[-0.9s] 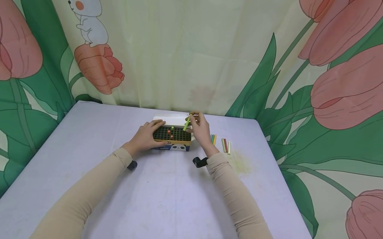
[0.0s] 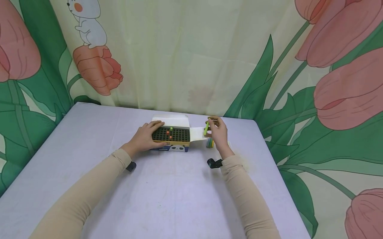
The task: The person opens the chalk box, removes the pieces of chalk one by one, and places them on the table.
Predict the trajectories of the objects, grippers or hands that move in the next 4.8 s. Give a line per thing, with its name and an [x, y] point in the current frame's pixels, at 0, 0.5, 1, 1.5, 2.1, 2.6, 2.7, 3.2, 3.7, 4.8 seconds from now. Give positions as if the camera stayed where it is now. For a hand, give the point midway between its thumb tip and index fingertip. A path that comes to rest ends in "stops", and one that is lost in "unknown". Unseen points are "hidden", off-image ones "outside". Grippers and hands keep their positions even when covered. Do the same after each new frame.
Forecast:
light green chalk stick: [206, 128] [212, 131] [216, 136] [217, 140] stops
right hand: [211, 118] [217, 122] [221, 127] [221, 132] [221, 132] [217, 120] [215, 119] [198, 115] [177, 132] [171, 138]

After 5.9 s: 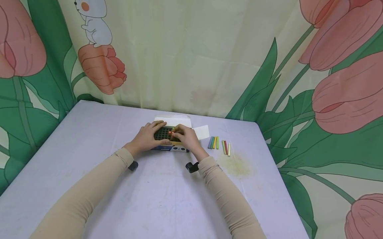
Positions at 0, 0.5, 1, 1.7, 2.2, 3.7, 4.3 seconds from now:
orange chalk stick: [173, 136] [172, 135] [172, 132] [188, 126] [207, 128] [218, 143] hidden
right hand: [174, 133] [173, 131] [174, 124] [190, 116] [211, 119] [221, 136] [200, 110]

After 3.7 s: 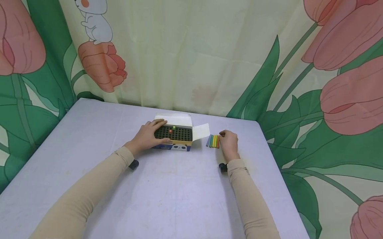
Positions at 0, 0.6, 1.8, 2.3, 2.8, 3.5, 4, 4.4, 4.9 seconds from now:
red-orange chalk stick: [171, 131] [171, 131] [170, 132] [170, 131] [171, 130] [171, 129] [180, 123] [193, 121] [210, 121]
right hand: [222, 134] [201, 109] [170, 131] [170, 132] [170, 130] [173, 121] [180, 115] [195, 112] [216, 111]

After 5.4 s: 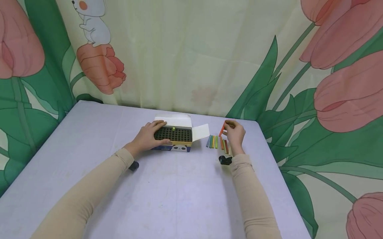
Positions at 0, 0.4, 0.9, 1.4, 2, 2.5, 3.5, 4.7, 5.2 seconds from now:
red-orange chalk stick: [222, 130] [221, 140] stops
light green chalk stick: [174, 129] [174, 129] [174, 129] [174, 129] [174, 129] [174, 128] [174, 127] [181, 112] [197, 122]
right hand: [227, 122] [225, 132] [224, 133] [220, 120] [188, 115] [175, 128] [176, 125] [181, 109] [196, 110]

